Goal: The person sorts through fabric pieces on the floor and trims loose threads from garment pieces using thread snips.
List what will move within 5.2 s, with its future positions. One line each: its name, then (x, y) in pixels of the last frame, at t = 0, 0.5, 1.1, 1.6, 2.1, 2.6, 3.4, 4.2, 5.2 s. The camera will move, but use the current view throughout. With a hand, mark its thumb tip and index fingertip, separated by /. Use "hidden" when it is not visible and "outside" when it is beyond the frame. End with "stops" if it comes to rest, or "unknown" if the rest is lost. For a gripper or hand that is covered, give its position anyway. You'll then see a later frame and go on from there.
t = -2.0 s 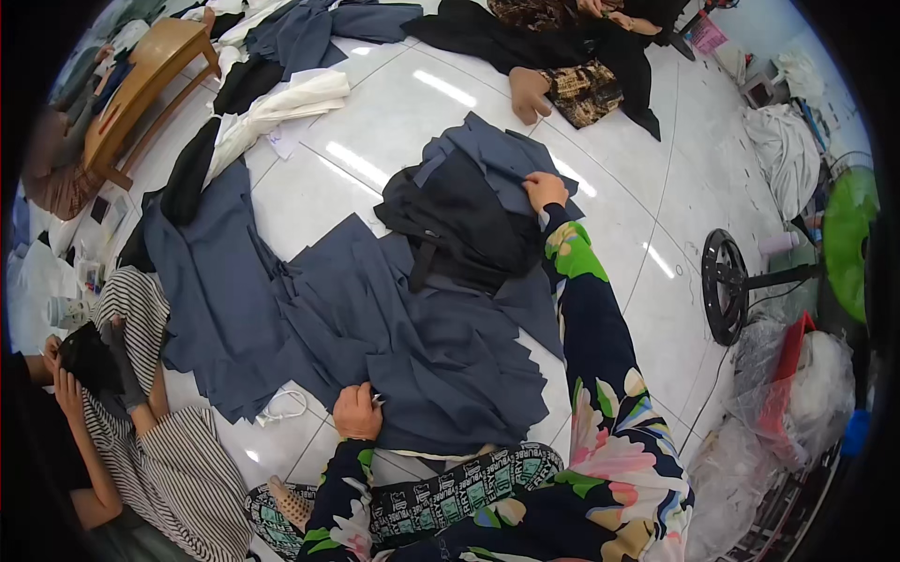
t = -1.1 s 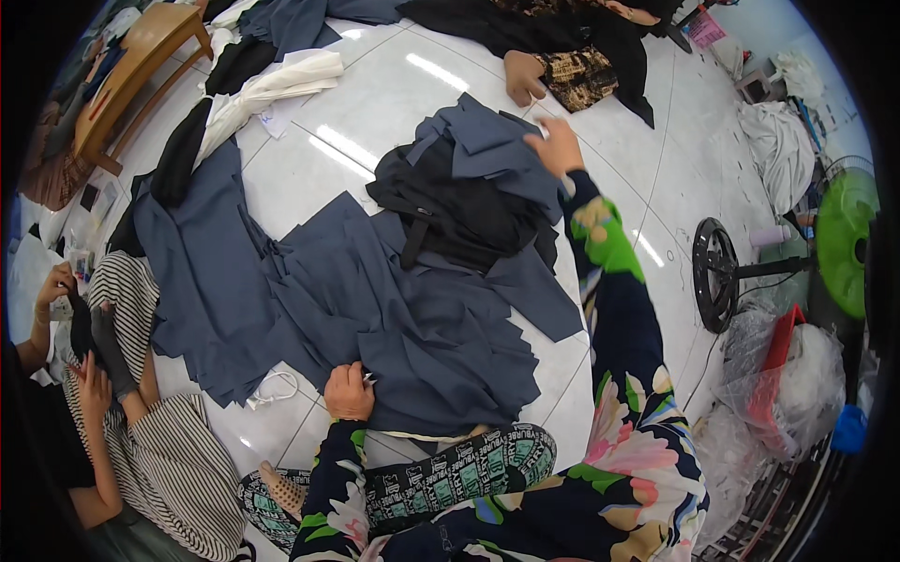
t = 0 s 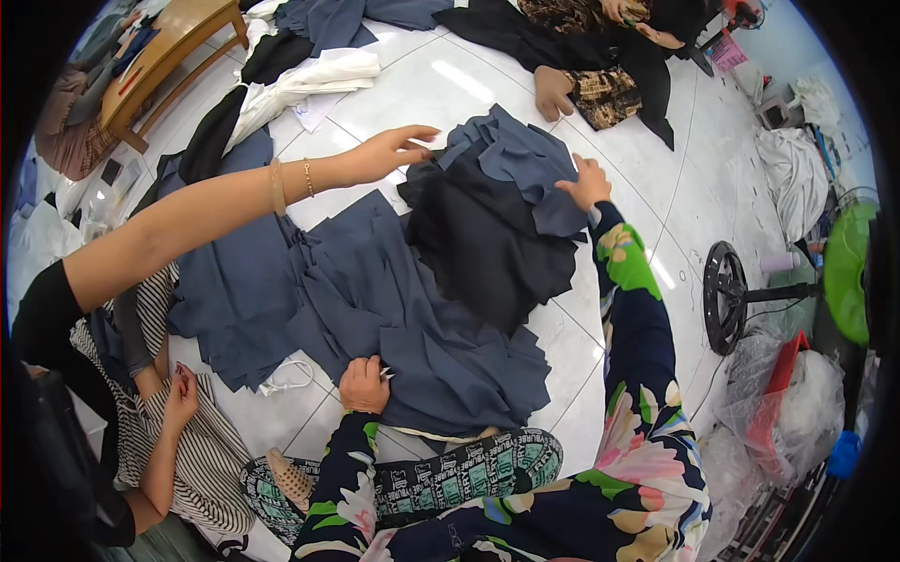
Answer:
stack of black fabric pieces: (485, 239) (485, 239) (488, 233) (490, 209) (491, 219) stops
stack of small blue-grey fabric pieces: (499, 148) (499, 148) (515, 139) (519, 146) (530, 156) stops
small blue-grey fabric piece: (546, 183) (543, 173) (564, 171) (561, 169) (562, 172) (562, 172) (562, 172) hidden hidden
large blue-grey fabric panel: (436, 362) (436, 362) (436, 362) (436, 362) (422, 335) (403, 352) (399, 314) (442, 295) (366, 291)
left hand: (379, 372)/(376, 356) (379, 372)/(376, 356) (383, 371)/(379, 354) (381, 370)/(377, 355) (410, 245)/(412, 228) (321, 307)/(318, 300) (292, 293)/(293, 284) (304, 294)/(303, 285) (309, 296)/(306, 289)
right hand: (557, 185)/(574, 153) (535, 227)/(532, 221) (507, 177)/(508, 160) (484, 235)/(479, 215) (458, 384)/(442, 359) (496, 379)/(493, 367) (525, 302)/(521, 298) (574, 267)/(576, 270) (517, 394)/(509, 396)

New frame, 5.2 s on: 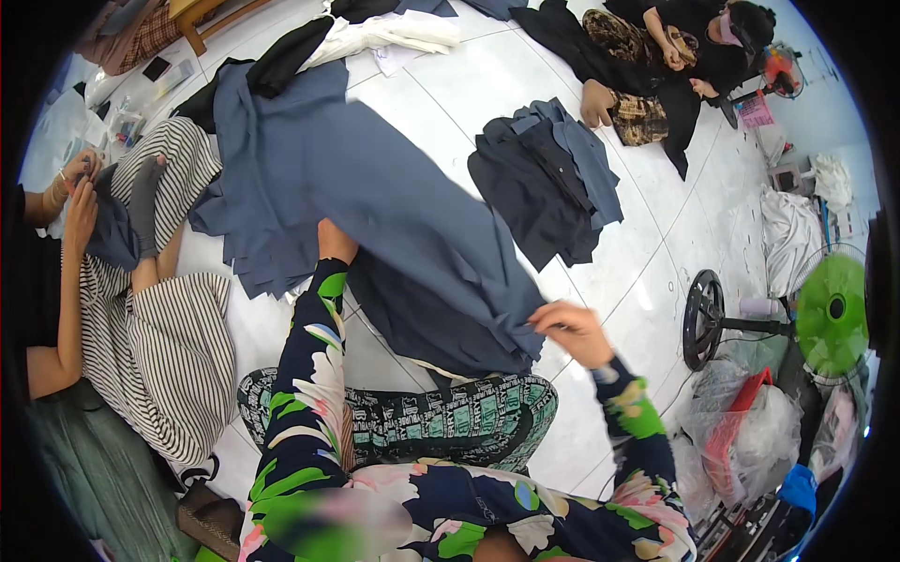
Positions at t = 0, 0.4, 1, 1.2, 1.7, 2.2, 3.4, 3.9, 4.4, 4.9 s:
thread snips: hidden hidden hidden (360, 221) (373, 228) (371, 235) (385, 241) stops
stack of black fabric pieces: (532, 194) (532, 194) (532, 194) (538, 187) (513, 199) (506, 192) stops
stack of small blue-grey fabric pieces: (574, 148) (574, 148) (574, 148) (574, 148) (574, 148) (556, 156) (441, 56) (407, 105) (417, 103) (417, 103)
large blue-grey fabric panel: (415, 225) (427, 264) (435, 264) (448, 265) stops
small blue-grey fabric scrap: hidden hidden hidden hidden hidden hidden hidden (545, 137) (545, 137) (557, 99)
left hand: (351, 222)/(348, 215) (356, 215)/(356, 211) (360, 221)/(352, 220) (362, 226)/(357, 218) (377, 230)/(372, 222) (376, 233)/(372, 225) (382, 243)/(379, 229) stops
right hand: (543, 331)/(539, 329) (476, 327)/(477, 288) (494, 281)/(502, 251) (537, 208)/(562, 177) (502, 223)/(519, 194) (567, 196)/(595, 170) (465, 58)/(455, 49) (459, 92)/(453, 82) (462, 121)/(467, 109) (556, 95)/(567, 85)

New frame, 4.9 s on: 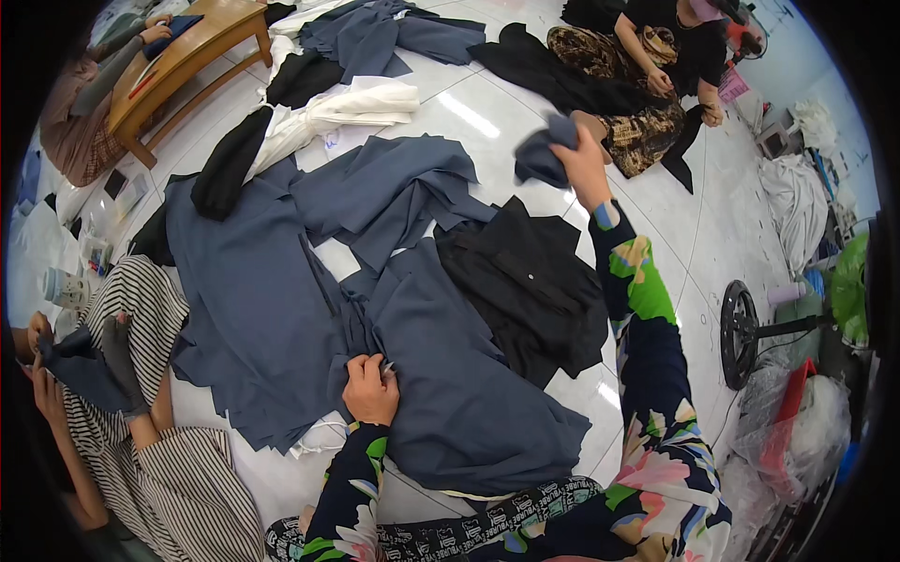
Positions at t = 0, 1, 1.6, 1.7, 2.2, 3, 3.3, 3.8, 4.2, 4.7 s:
stack of black fabric pieces: (526, 285) (506, 296) (528, 290) (526, 292) (523, 274) (533, 282) stops
small blue-grey fabric scrap: (543, 152) (433, 162) (433, 162) (433, 162) (433, 162) hidden hidden hidden hidden hidden
blue-grey garment piece with dark lining: hidden hidden hidden hidden (252, 314) (252, 314) (254, 308) (255, 292) (239, 316) (239, 319)
right hand: (541, 147)/(551, 130) (514, 321)/(525, 256) (529, 322)/(526, 266) (531, 330)/(538, 260) (527, 315)/(542, 248) (553, 435)/(533, 414) (489, 498)/(473, 480) (512, 474)/(507, 458) unknown

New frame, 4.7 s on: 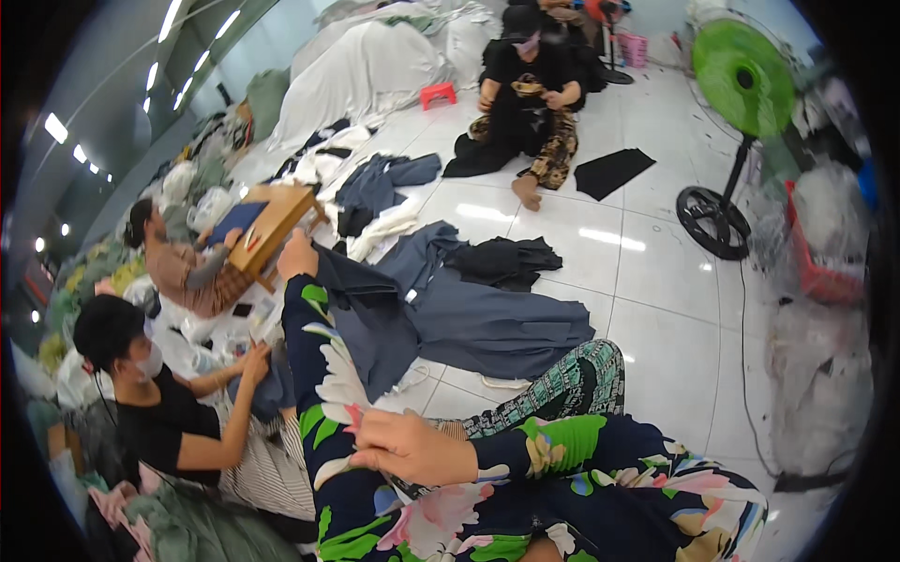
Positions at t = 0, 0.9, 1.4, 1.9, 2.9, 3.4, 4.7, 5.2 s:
thread snips: hidden (405, 307) (389, 316) (380, 325) hidden hidden hidden hidden
blue-grey garment piece with dark lining: (363, 309) (436, 391) (433, 397) (474, 365) (502, 406) (491, 402) (501, 397) (505, 394)
left hand: (310, 234)/(303, 237) (438, 318)/(436, 315) (415, 321)/(417, 322) (399, 321)/(403, 323) (412, 418)/(409, 422) (535, 417)/(533, 399) (512, 422)/(507, 422) (513, 419)/(508, 414)
right hand: (362, 463)/(372, 448) (455, 374)/(450, 368) (474, 395)/(472, 400) (536, 357)/(527, 348) (581, 399)/(576, 397) (568, 399)/(565, 396) (519, 398)/(513, 402) (530, 406)/(519, 406)

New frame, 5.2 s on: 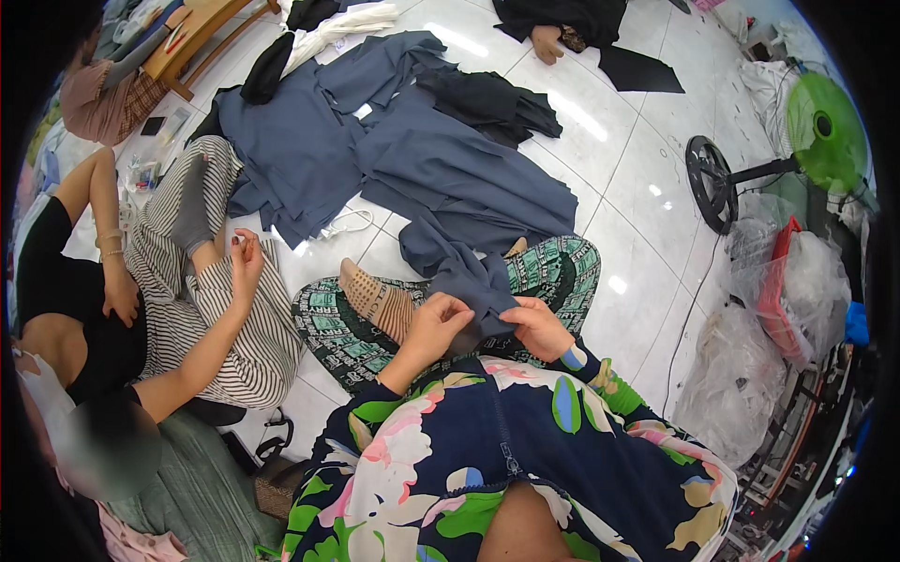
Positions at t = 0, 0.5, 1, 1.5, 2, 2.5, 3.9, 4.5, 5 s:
thread snips: hidden hidden hidden hidden hidden (499, 341) hidden hidden (495, 317)
blue-grey garment piece with dark lining: (467, 278) (469, 281) (468, 288) (465, 284) (481, 296) (478, 290) (473, 307) (484, 289) (479, 283)
left hand: (474, 317)/(467, 307) (467, 307)/(463, 308) (452, 278)/(450, 281) (466, 349)/(466, 322) (471, 355)/(469, 330) (511, 352)/(505, 342) (487, 283)/(483, 287) (469, 303)/(462, 280) (496, 334)/(494, 314)
right hand: (503, 312)/(488, 307) (509, 326)/(497, 309) (503, 303)/(491, 295) (484, 318)/(480, 317) (535, 333)/(535, 330) (526, 344)/(527, 337) (493, 315)/(497, 278) (508, 312)/(493, 287) (514, 320)/(496, 292)

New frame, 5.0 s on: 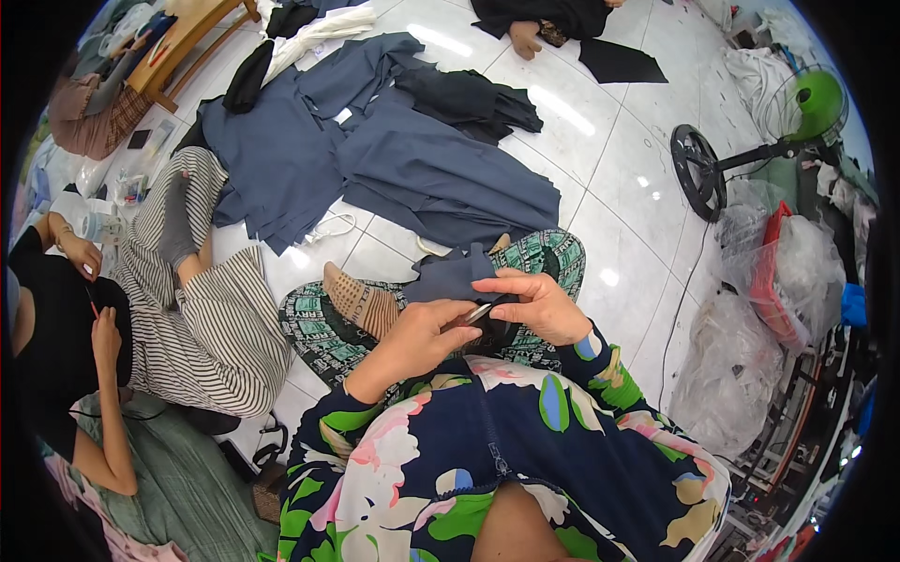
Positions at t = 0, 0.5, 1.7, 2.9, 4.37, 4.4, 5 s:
thread snips: (475, 315) (478, 313) (475, 318) (476, 314) (440, 312) (435, 306) (447, 294)
left hand: (476, 332)/(474, 312) (477, 332)/(475, 313) (476, 334)/(477, 319) (478, 331)/(480, 316) (475, 334)/(474, 302) (476, 325)/(471, 285) (481, 289)/(468, 287)
right hand: (494, 317)/(475, 289) (495, 318)/(474, 291) (496, 323)/(472, 278) (500, 328)/(479, 274) (501, 335)/(483, 268) (501, 337)/(480, 271) (487, 319)/(495, 281)

